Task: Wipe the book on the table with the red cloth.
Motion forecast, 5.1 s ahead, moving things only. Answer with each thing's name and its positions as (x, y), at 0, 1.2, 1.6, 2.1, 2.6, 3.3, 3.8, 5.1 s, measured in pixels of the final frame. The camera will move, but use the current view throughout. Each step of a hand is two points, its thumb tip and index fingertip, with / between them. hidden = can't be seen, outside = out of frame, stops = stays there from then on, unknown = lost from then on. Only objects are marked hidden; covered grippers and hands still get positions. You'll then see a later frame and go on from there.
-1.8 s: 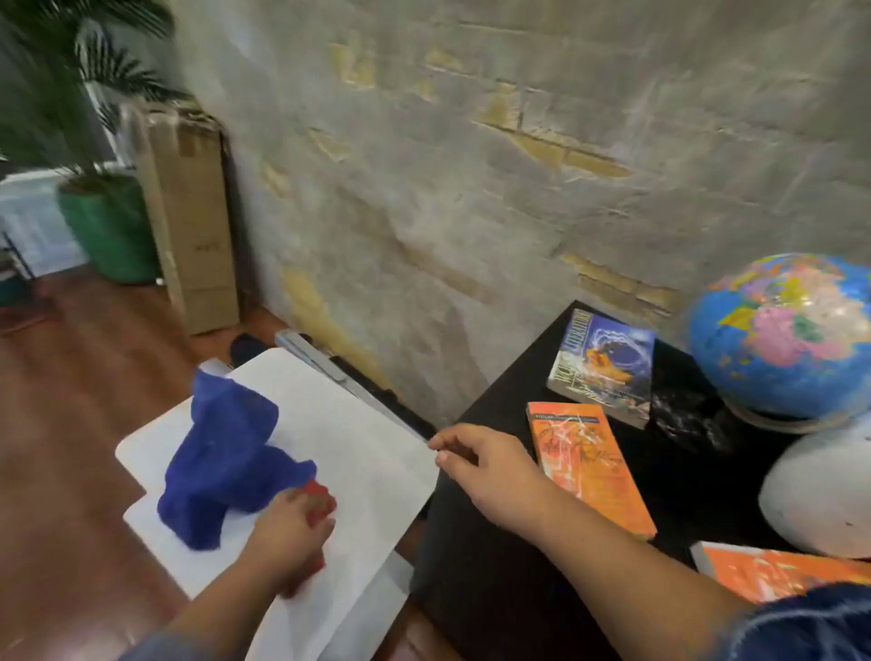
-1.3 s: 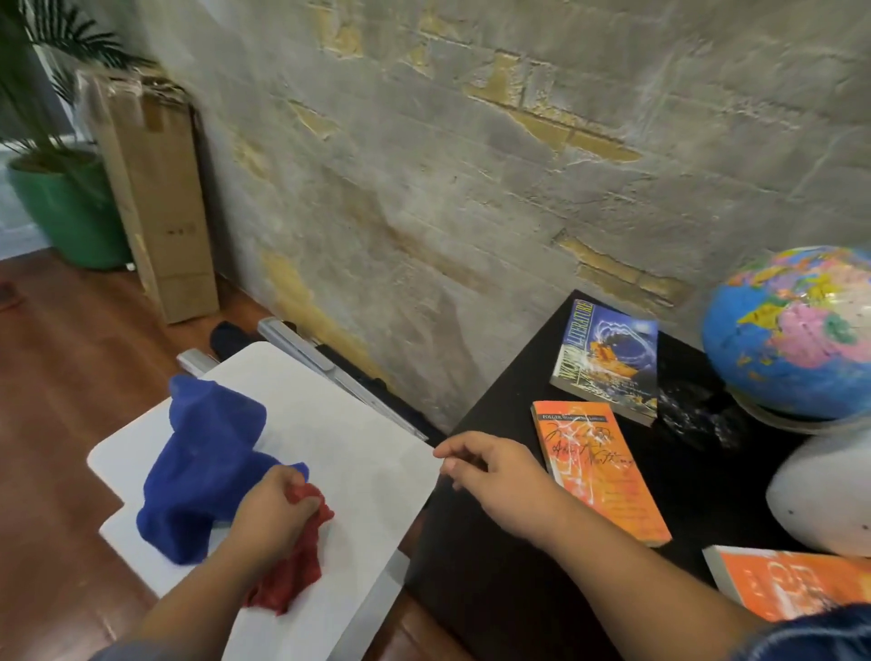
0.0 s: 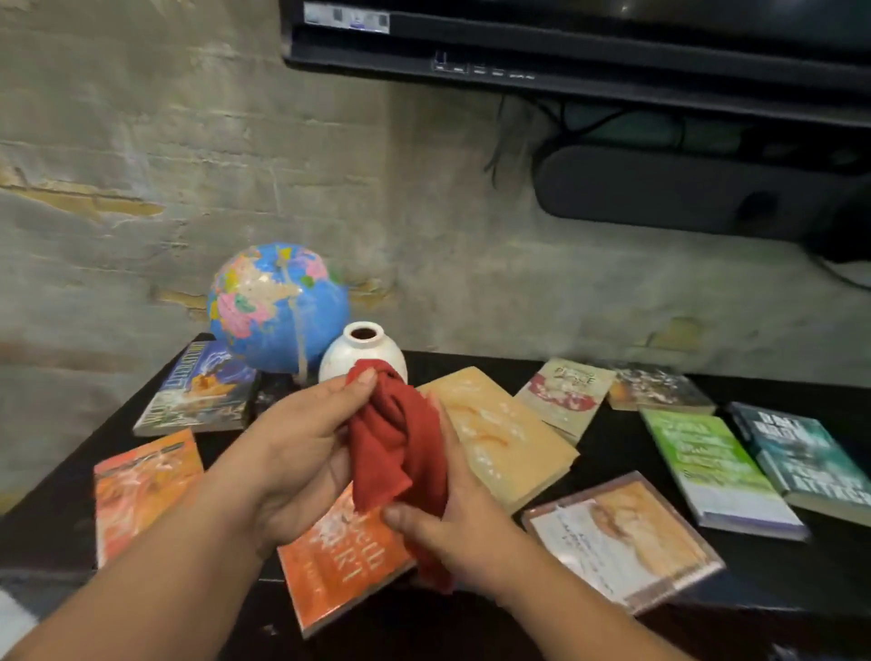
red cloth: (399, 457) (563, 433) (543, 436) (529, 427) (534, 419) (520, 415) (529, 420) (508, 406)
left hand: (373, 377)/(409, 381) (481, 455)/(453, 410) (492, 474)/(449, 413) stops
right hand: (375, 515)/(421, 398) (550, 429)/(553, 413) (535, 434)/(522, 417) (522, 423)/(508, 412) (525, 414)/(515, 405) (514, 412)/(503, 400) (521, 417)/(509, 406) (503, 405)/(491, 401)

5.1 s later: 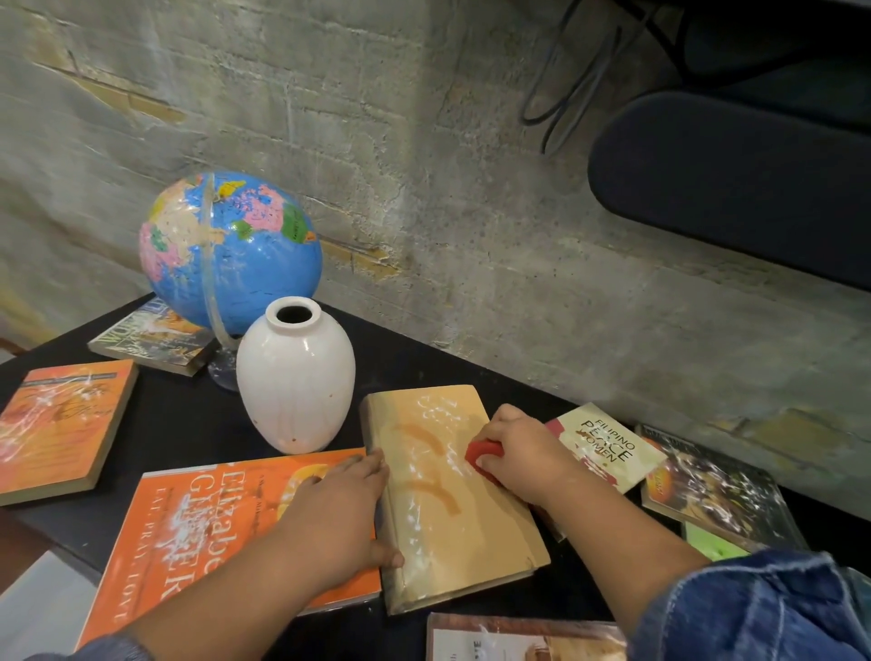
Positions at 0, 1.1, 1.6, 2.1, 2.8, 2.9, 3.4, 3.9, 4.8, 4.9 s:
red cloth: (483, 455) (466, 521) (473, 520) (436, 562) (426, 526) (423, 514) (431, 515) (403, 519) (464, 468) (458, 485)
left hand: (408, 552)/(396, 447) (409, 551)/(395, 448) (409, 561)/(392, 449) (411, 570)/(391, 451) stops
right hand: (476, 453)/(467, 441) (452, 518)/(444, 501) (456, 520)/(447, 496) (421, 561)/(413, 537) (410, 525)/(401, 502) (410, 515)/(401, 491) (415, 513)/(409, 492) (392, 518)/(382, 499) (455, 466)/(447, 446) (445, 484)/(434, 467)

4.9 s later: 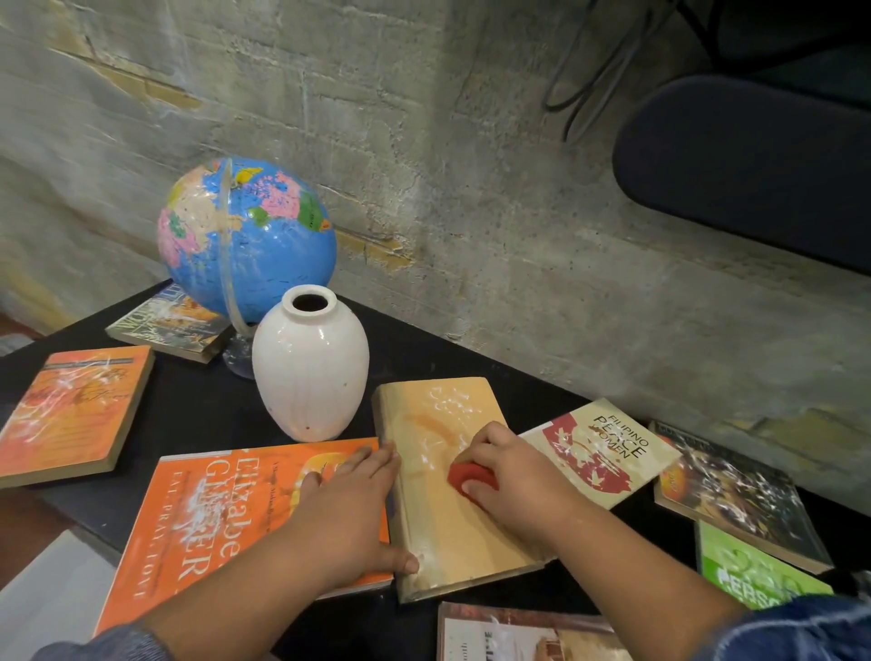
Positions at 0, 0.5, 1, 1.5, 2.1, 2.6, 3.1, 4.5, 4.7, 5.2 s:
red cloth: (471, 477) (481, 436) (480, 434) (429, 478) (419, 459) (419, 475) (461, 459) (474, 414) (487, 407) (462, 397)
tan hardcover book: (455, 484) (459, 484) (456, 484) (454, 480) (452, 480) (450, 477) (437, 478) (441, 473) stops
left hand: (422, 559)/(404, 441) (421, 558)/(404, 440) (421, 558)/(404, 440) (421, 558)/(405, 441) (421, 556)/(402, 436) (420, 554)/(401, 426) (415, 499)/(406, 440) (399, 469)/(415, 417) stops
right hand: (458, 476)/(446, 458) (472, 436)/(467, 417) (474, 430)/(476, 410) (420, 472)/(418, 445) (413, 455)/(413, 430) (408, 469)/(410, 447) (452, 451)/(458, 428) (469, 412)/(481, 399) (481, 399)/(494, 388) (456, 396)/(467, 382)

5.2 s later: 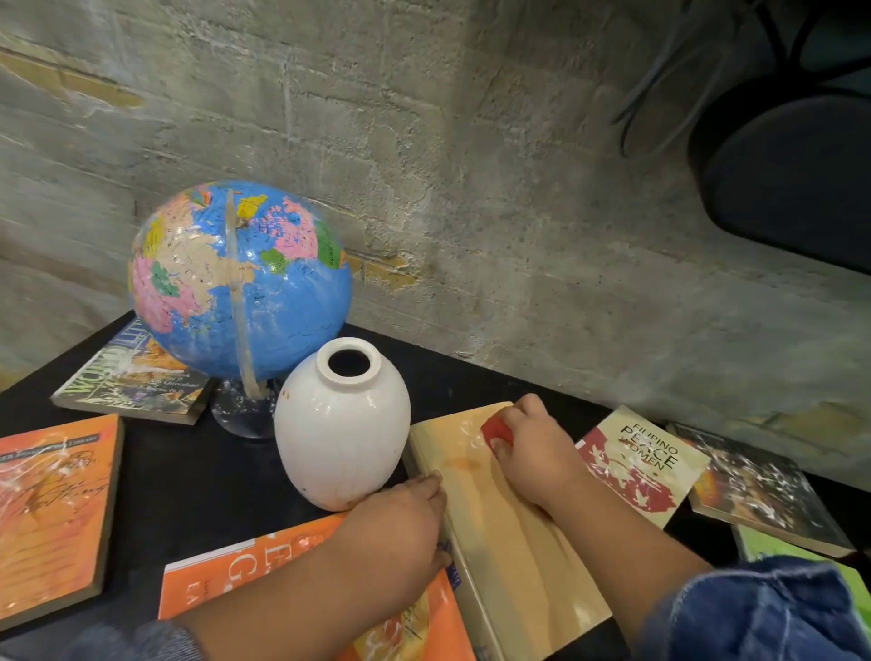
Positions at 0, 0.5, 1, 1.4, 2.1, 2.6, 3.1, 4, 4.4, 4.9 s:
red cloth: (497, 429) (499, 426) (475, 414) (470, 432) (470, 446) (445, 469) (463, 530) (555, 616) (479, 524) (438, 442)
left hand: (456, 535)/(460, 465) (458, 535)/(460, 465) (450, 538)/(458, 465) (455, 536)/(457, 464) (443, 549)/(455, 478) (436, 546)/(451, 473) (411, 521)/(435, 496) (464, 549)/(466, 513) (454, 536)/(464, 507) (443, 522)/(450, 502)
right hand: (493, 430)/(497, 411) (494, 424)/(499, 400) (473, 416)/(471, 396) (465, 439)/(458, 417) (464, 448)/(460, 427) (439, 478)/(428, 453) (449, 540)/(436, 515) (539, 625)/(520, 584) (469, 526)/(459, 497) (433, 445)/(425, 422)

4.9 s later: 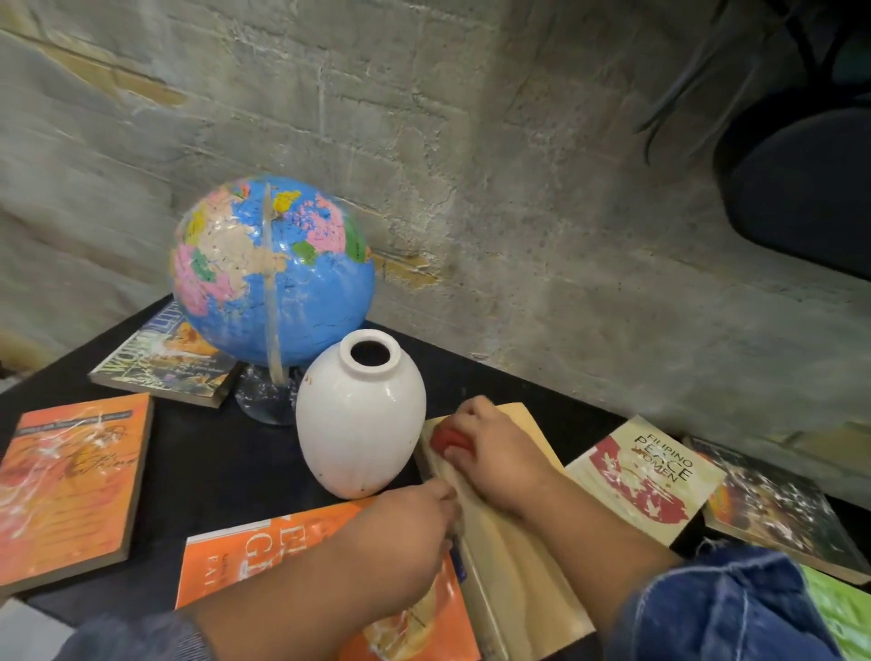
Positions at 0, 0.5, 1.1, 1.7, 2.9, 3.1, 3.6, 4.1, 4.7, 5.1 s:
red cloth: (450, 439) (482, 403) (592, 542) outside (582, 552) (578, 532) (576, 526) (624, 641) outside outside
tan hardcover book: (512, 527) (506, 526) (509, 528) (519, 517) (529, 457) (523, 446) stops
left hand: (453, 516)/(460, 498) (450, 518)/(458, 499) (478, 560)/(471, 498) (515, 646)/(509, 515) (446, 503)/(494, 447) (449, 490)/(486, 438) (449, 485)/(488, 434) (495, 520)/(526, 484) (373, 586)/(406, 554) outside/(192, 564)
right hand: (446, 441)/(439, 419) (478, 407)/(474, 392) (575, 541)/(564, 511) (623, 578)/(606, 544) (561, 550)/(563, 487) (563, 529)/(565, 473) (564, 524)/(563, 472) (580, 558)/(583, 510) (522, 614)/(541, 570) outside/(441, 622)

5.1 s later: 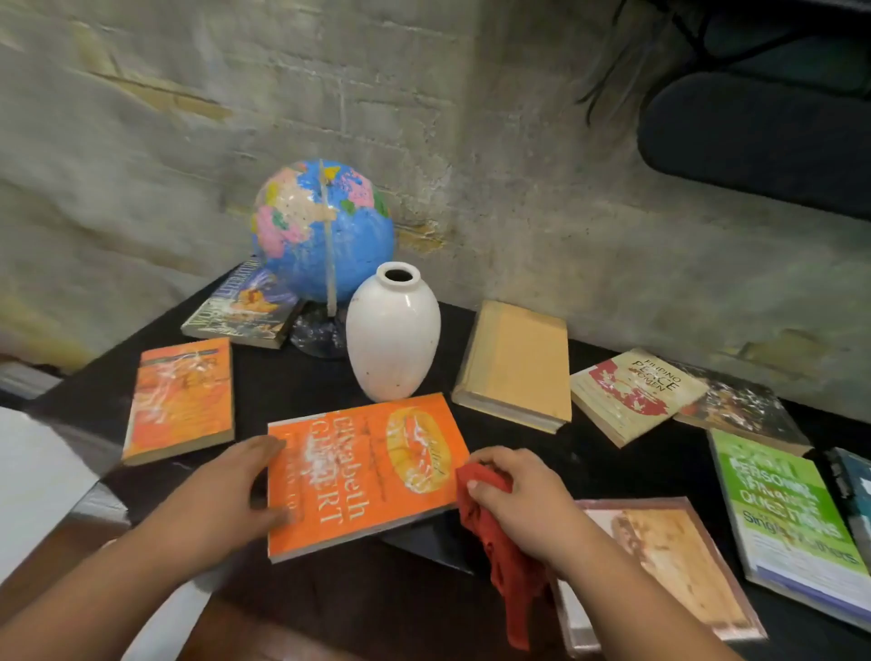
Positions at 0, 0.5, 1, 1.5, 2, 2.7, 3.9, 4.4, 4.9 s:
red cloth: (498, 545) (459, 468) (455, 498) (452, 485) (440, 472) (439, 517) (415, 500) (415, 487) (444, 480)
left hand: (302, 517)/(285, 429) (293, 508)/(291, 414) (291, 504)/(296, 408) stops
right hand: (470, 475)/(462, 454) (444, 453)/(444, 438) (430, 453)/(426, 442) (424, 441)/(420, 432) (414, 450)/(410, 442) (415, 459)/(417, 448) (392, 456)/(393, 447) (393, 439)/(395, 431) (423, 421)/(427, 412)

